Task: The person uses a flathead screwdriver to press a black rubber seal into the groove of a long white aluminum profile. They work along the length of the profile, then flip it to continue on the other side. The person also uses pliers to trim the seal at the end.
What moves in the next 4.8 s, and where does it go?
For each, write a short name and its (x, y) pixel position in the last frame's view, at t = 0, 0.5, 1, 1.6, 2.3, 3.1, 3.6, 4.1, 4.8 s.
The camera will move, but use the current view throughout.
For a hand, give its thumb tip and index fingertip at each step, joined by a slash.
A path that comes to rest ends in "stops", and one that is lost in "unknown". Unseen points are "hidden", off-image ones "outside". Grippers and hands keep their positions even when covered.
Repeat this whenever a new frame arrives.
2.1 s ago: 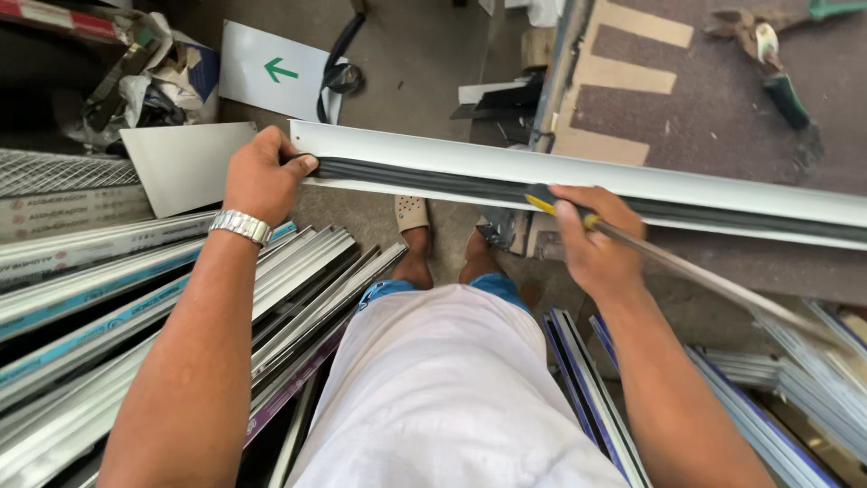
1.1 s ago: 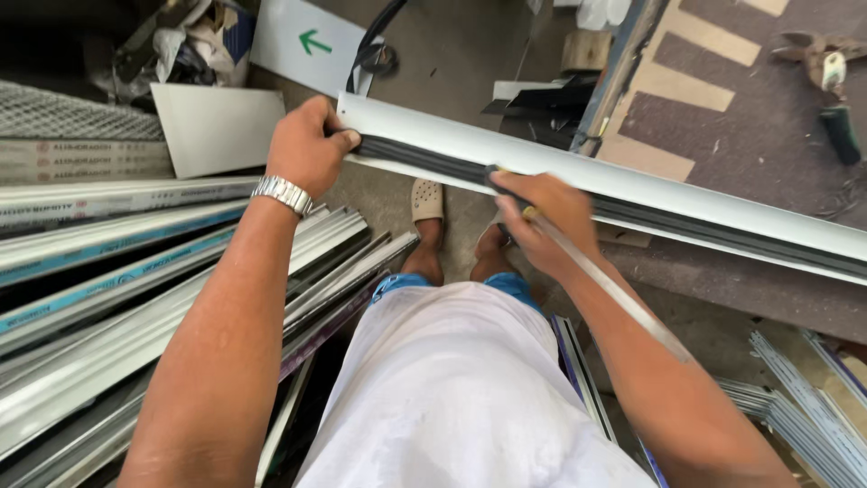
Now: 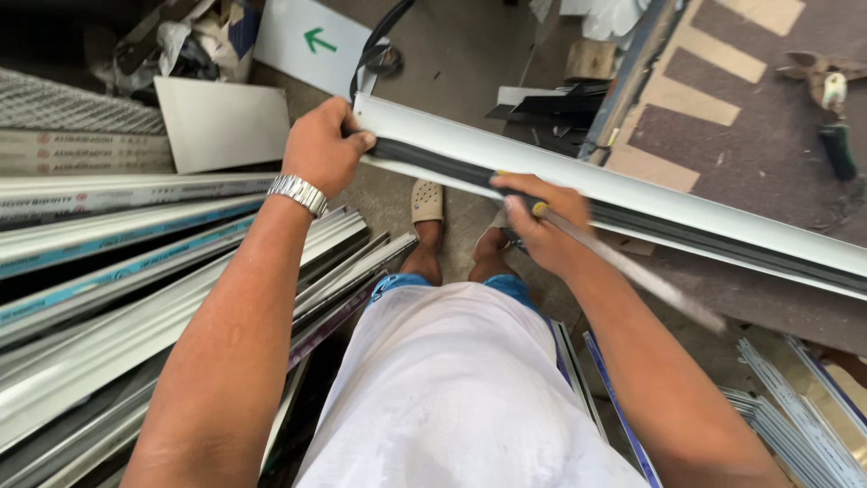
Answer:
long white aluminum profile: (610, 194) (617, 204) (691, 222) (703, 225) (759, 266) (799, 251) (718, 244) (690, 233) (670, 221)
black rubber seal strip: (610, 214) (624, 226) (687, 235) (689, 239) (631, 236) (782, 261) (709, 256) (682, 247) (664, 238)
long screwdriver-like tool with yellow and black handle: (596, 247) (609, 281) (745, 323) (733, 358) (706, 339) (701, 374) (678, 336) (684, 307) (685, 307)
left hand: (371, 137)/(349, 136) (376, 141)/(355, 139) (401, 136)/(381, 129) (400, 126)/(369, 130) (438, 171)/(383, 165) (457, 162)/(419, 145) (488, 158)/(443, 144) (487, 172)/(445, 121) (455, 154)/(452, 143)
right hand: (525, 200)/(511, 184) (504, 204)/(494, 182) (657, 277)/(651, 258) (695, 307)/(705, 274) (711, 251)/(724, 225) (702, 310)/(714, 284) (639, 272)/(655, 245) (626, 255)/(638, 242) (613, 260)/(619, 240)

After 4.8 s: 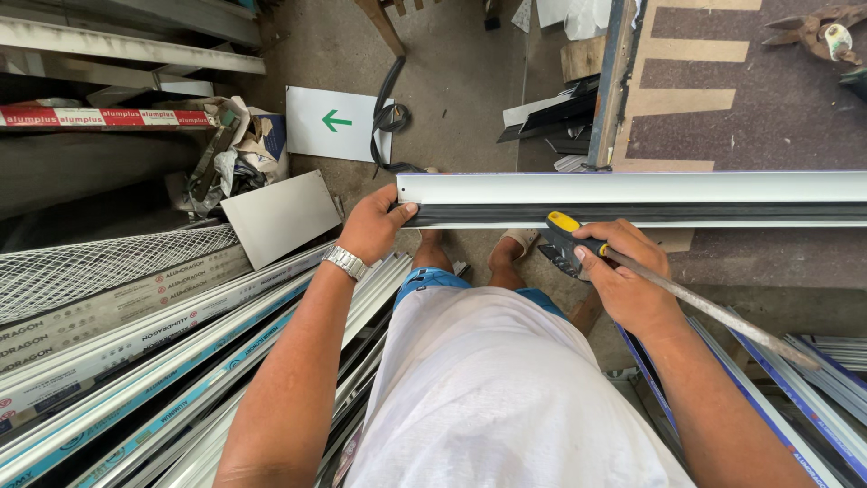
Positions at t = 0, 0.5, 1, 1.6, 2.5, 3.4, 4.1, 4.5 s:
long white aluminum profile: (630, 195) (634, 198) (634, 197) (625, 198) (632, 193) (623, 194) (605, 191) (596, 192)
black rubber seal strip: (630, 213) (634, 213) (635, 214) (626, 214) (647, 209) (627, 209) (610, 206) (603, 208)
long screwdriver-like tool with yellow and black handle: (657, 279) (654, 281) (702, 301) (670, 298) (646, 291) (582, 257) (578, 276) (564, 260)
left hand: (414, 206)/(412, 196) (426, 220)/(394, 215) (412, 216)/(398, 216) (407, 211)/(396, 209) (405, 211)/(395, 212) (405, 212)/(397, 215) (406, 214)/(401, 213) (421, 224)/(396, 227)
right hand: (576, 254)/(576, 234) (578, 252)/(575, 231) (608, 244)/(616, 235) (578, 233)/(583, 224) (557, 240)/(553, 227) (501, 238)/(497, 218) (481, 247)/(474, 230) (487, 245)/(479, 224)

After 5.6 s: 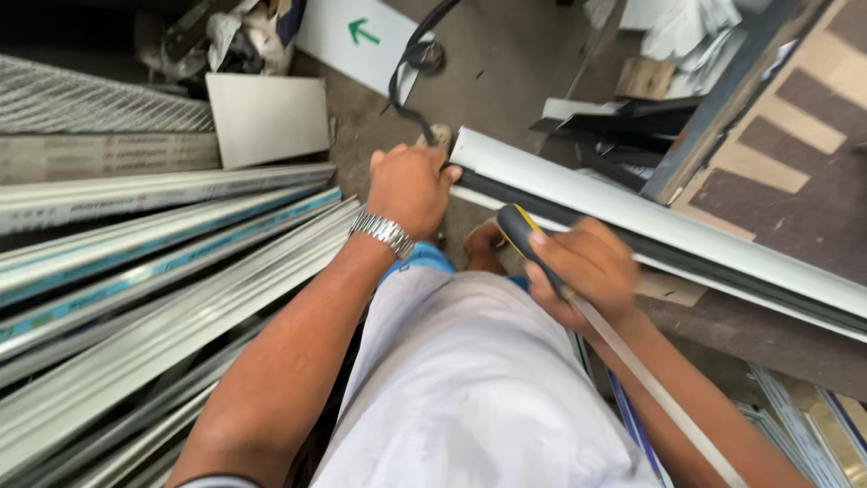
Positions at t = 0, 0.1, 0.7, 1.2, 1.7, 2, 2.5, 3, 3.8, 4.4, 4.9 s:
long white aluminum profile: (657, 233) (662, 241) (664, 234) (661, 236) (713, 276) (651, 242) (625, 233) (607, 233) (585, 227) (595, 215) (604, 208)
black rubber seal strip: (657, 251) (662, 259) (663, 253) (660, 256) (747, 296) (695, 275) (678, 272) (662, 260) (672, 252) (687, 245) (695, 244)
long screwdriver-like tool with yellow and black handle: (603, 325) (587, 278) (590, 273) (567, 283) (810, 232) (816, 258) stops
green-handled snips: outside outside outside outside outside outside outside (773, 246) (548, 273) (566, 276) (578, 270)
left hand: (455, 176)/(439, 183) (454, 175)/(438, 183) (453, 169)/(443, 171) (455, 171)/(439, 174) (483, 179)/(464, 161) (499, 191)/(487, 179) (491, 181)/(476, 172) (492, 175)/(480, 168) (537, 178)/(522, 179) (553, 172)/(536, 175) (551, 174)/(536, 175)
right hand: (524, 256)/(525, 236) (514, 241)/(516, 217) (501, 229)/(506, 204) (484, 235)/(483, 203) (789, 259)/(797, 257) (816, 252)/(834, 229) (794, 252)/(831, 218) unknown

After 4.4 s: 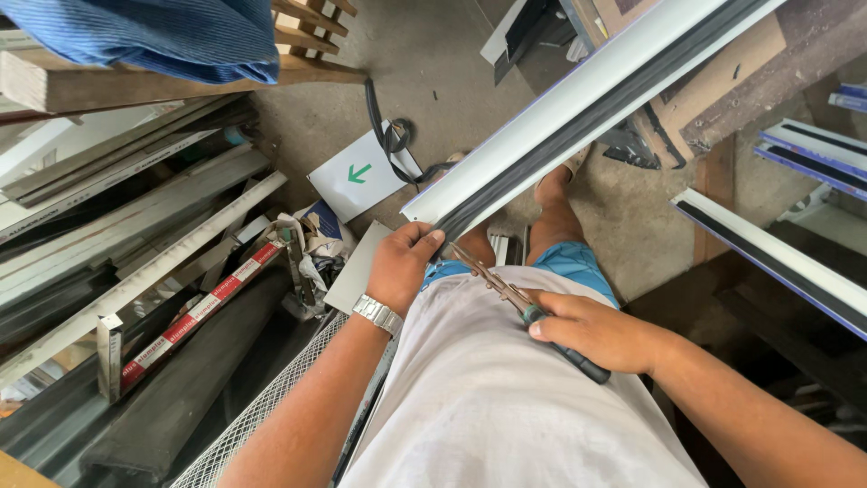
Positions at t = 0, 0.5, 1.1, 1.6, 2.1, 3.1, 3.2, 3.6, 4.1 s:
long white aluminum profile: (596, 100) (594, 88) (594, 95) (597, 99) (613, 93) outside stops
black rubber seal strip: (596, 115) (598, 105) (598, 113) (602, 117) (617, 111) outside stops
loose length of black rubber seal: (393, 140) (393, 140) (393, 140) (393, 140) (393, 140) (347, 128) outside outside outside
green-handled snips: (512, 296) (508, 286) (508, 283) (507, 283) (507, 277) (782, 71) outside outside outside
right hand: (529, 325)/(510, 312) (524, 315)/(500, 281) (524, 315)/(503, 293) (523, 312)/(505, 296) (523, 303)/(507, 294) (856, 216)/outside outside unknown

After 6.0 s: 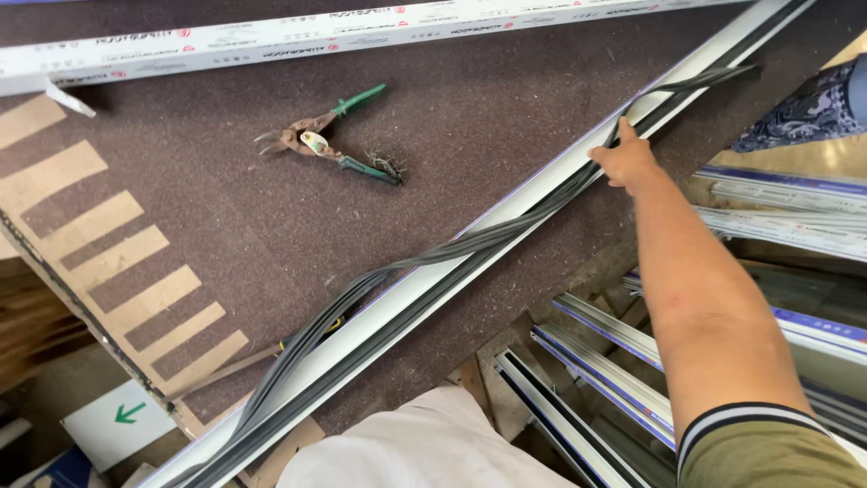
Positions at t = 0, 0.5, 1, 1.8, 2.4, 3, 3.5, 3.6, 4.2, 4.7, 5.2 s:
long white aluminum profile: (488, 244) (488, 244) (488, 244) (488, 244) (191, 432) outside outside outside outside outside outside
black rubber seal strip: (474, 266) (474, 266) (474, 266) (474, 266) (201, 440) outside outside outside outside outside outside
loose length of black rubber seal: (447, 249) (457, 291) (479, 216) (229, 217) stops
long screwdriver-like tool with yellow and black handle: (257, 358) (257, 358) (257, 358) (189, 362) (213, 322) outside outside outside outside outside outside
right hand: (595, 153)/(630, 121) (636, 121)/(657, 90) unknown

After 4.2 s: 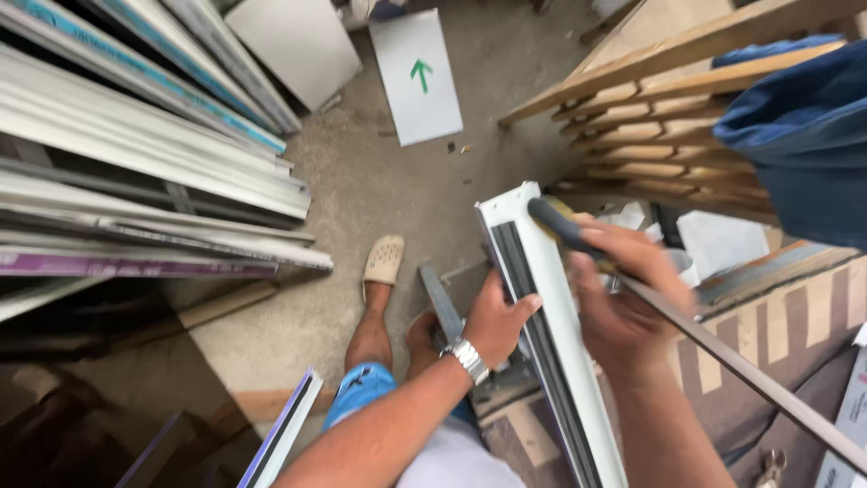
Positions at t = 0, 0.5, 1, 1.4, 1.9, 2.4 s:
long white aluminum profile: (558, 346) (557, 315) (553, 338) (555, 340) stops
black rubber seal strip: (545, 346) (545, 316) (542, 345) (543, 347) stops
long screwdriver-like tool with yellow and black handle: (671, 314) (691, 305) (670, 321) (692, 355) (660, 331) (618, 286)
left hand: (529, 300)/(518, 269) (566, 343)/(547, 315) (544, 314)/(532, 289) (540, 312)/(529, 291) (534, 306)/(524, 285) (537, 301)/(525, 281)
right hand: (561, 254)/(571, 236) (651, 291)/(662, 279) (620, 300)/(629, 281) (581, 295)/(583, 277) (577, 285)/(581, 270) (550, 260)/(555, 243)

